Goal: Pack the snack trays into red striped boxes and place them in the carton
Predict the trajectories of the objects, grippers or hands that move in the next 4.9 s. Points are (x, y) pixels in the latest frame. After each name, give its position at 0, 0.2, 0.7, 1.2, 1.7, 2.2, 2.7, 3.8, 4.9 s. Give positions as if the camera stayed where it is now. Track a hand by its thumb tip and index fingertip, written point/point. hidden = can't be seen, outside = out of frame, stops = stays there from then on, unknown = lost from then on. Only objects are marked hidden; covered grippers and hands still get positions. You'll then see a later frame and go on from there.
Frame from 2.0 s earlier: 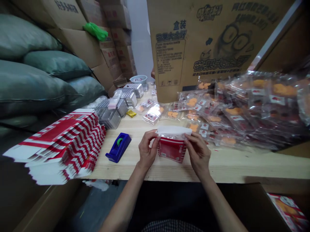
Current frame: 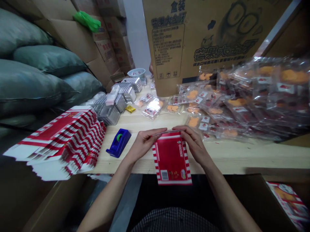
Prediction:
red striped snack box (filled): (171, 158) (178, 194) (179, 202) (178, 201) (178, 200) (179, 201) (177, 200) (177, 201) (176, 203)
left hand: (162, 136)/(168, 130) (164, 161)/(169, 155) (169, 173)/(176, 169) (169, 169)/(176, 169) (174, 168)/(180, 165) (175, 169)/(180, 169) (179, 169)/(183, 167) (174, 167)/(177, 167) (179, 169)/(178, 170)
right hand: (182, 133)/(175, 129) (181, 160)/(175, 154) (183, 170)/(180, 171) (181, 166)/(178, 166) (181, 166)/(176, 164) (183, 167)/(179, 167) (186, 166)/(180, 164) (184, 172)/(181, 166) (182, 172)/(178, 166)

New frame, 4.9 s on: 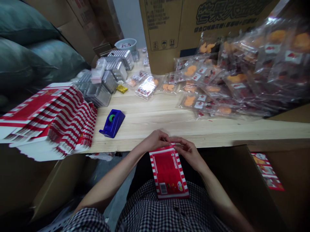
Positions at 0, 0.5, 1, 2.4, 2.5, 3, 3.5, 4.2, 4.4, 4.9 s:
left hand: (172, 145)/(172, 146) (156, 145)/(159, 143) (155, 149)/(159, 144) (160, 150)/(161, 149) (160, 150)/(160, 150) (160, 152)/(160, 150) (160, 150)/(159, 150) (159, 153)/(157, 153) (158, 153)/(158, 153) (158, 153)/(161, 152)
right hand: (175, 147)/(172, 142) (180, 148)/(178, 146) (182, 148)/(181, 146) (180, 150)/(176, 147) (178, 149)/(176, 148) (171, 152)/(166, 150) (170, 152)/(168, 152) (167, 154)/(162, 150) (167, 154)/(163, 151) (166, 155)/(162, 153)

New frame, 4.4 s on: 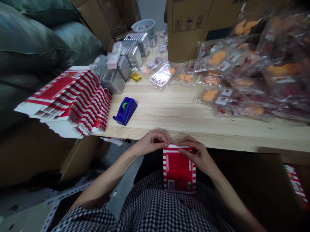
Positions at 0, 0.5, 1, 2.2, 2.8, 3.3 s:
red striped snack box (filled): (179, 169) (178, 168) (178, 170) (182, 162) (177, 164) (173, 165)
left hand: (170, 146)/(169, 146) (169, 146)/(172, 146) (170, 144)/(170, 146) (143, 129)/(139, 122) (118, 113)/(117, 115) (118, 125)/(116, 128)
right hand: (179, 149)/(175, 145) (178, 150)/(174, 148) (179, 149)/(178, 149) (197, 149)/(194, 145) (191, 155)/(190, 152) (188, 156)/(190, 159)

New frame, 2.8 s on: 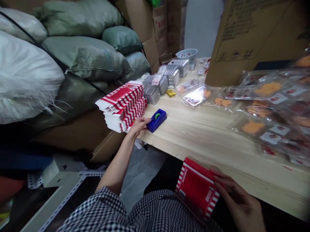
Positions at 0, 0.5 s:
left hand: (152, 120)/(150, 122) (148, 130)/(147, 132)
right hand: (218, 187)/(216, 183) (214, 186)/(216, 191)

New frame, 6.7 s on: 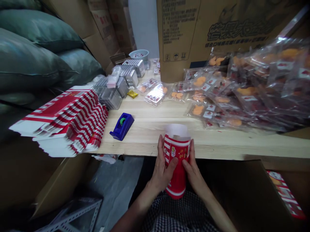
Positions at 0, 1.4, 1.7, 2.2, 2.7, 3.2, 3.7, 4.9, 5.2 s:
red striped snack box (empty): (176, 161) (179, 156) (181, 160) (185, 165) (183, 160) (178, 158) (181, 157) (182, 163) (178, 167)
left hand: (176, 157)/(162, 137) (175, 153)/(171, 145) (182, 164)/(176, 143) (186, 167)/(183, 147) (178, 156)/(180, 156) (169, 153)/(171, 148) (176, 158)/(175, 151) (166, 148)/(167, 138) (164, 148)/(170, 146)

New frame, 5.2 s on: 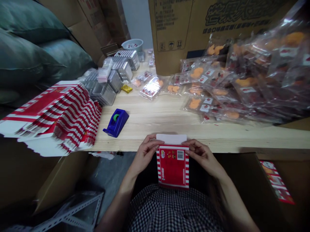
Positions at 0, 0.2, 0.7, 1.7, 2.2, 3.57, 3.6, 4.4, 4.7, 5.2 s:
left hand: (158, 144)/(164, 142) (158, 145)/(162, 142) (158, 144)/(158, 137) (163, 148)/(168, 143) (166, 142)/(169, 143) (175, 142)/(179, 144) (175, 143)/(179, 144) (175, 147)/(183, 144) (164, 146)/(171, 142) (158, 149)/(163, 144)
right hand: (186, 150)/(184, 146) (185, 147)/(184, 147) (185, 147)/(185, 132) (184, 147)/(181, 146) (184, 144)/(181, 143) (183, 148)/(179, 142) (183, 149)/(179, 143) (181, 152)/(180, 138) (186, 151)/(181, 143) (185, 151)/(181, 145)

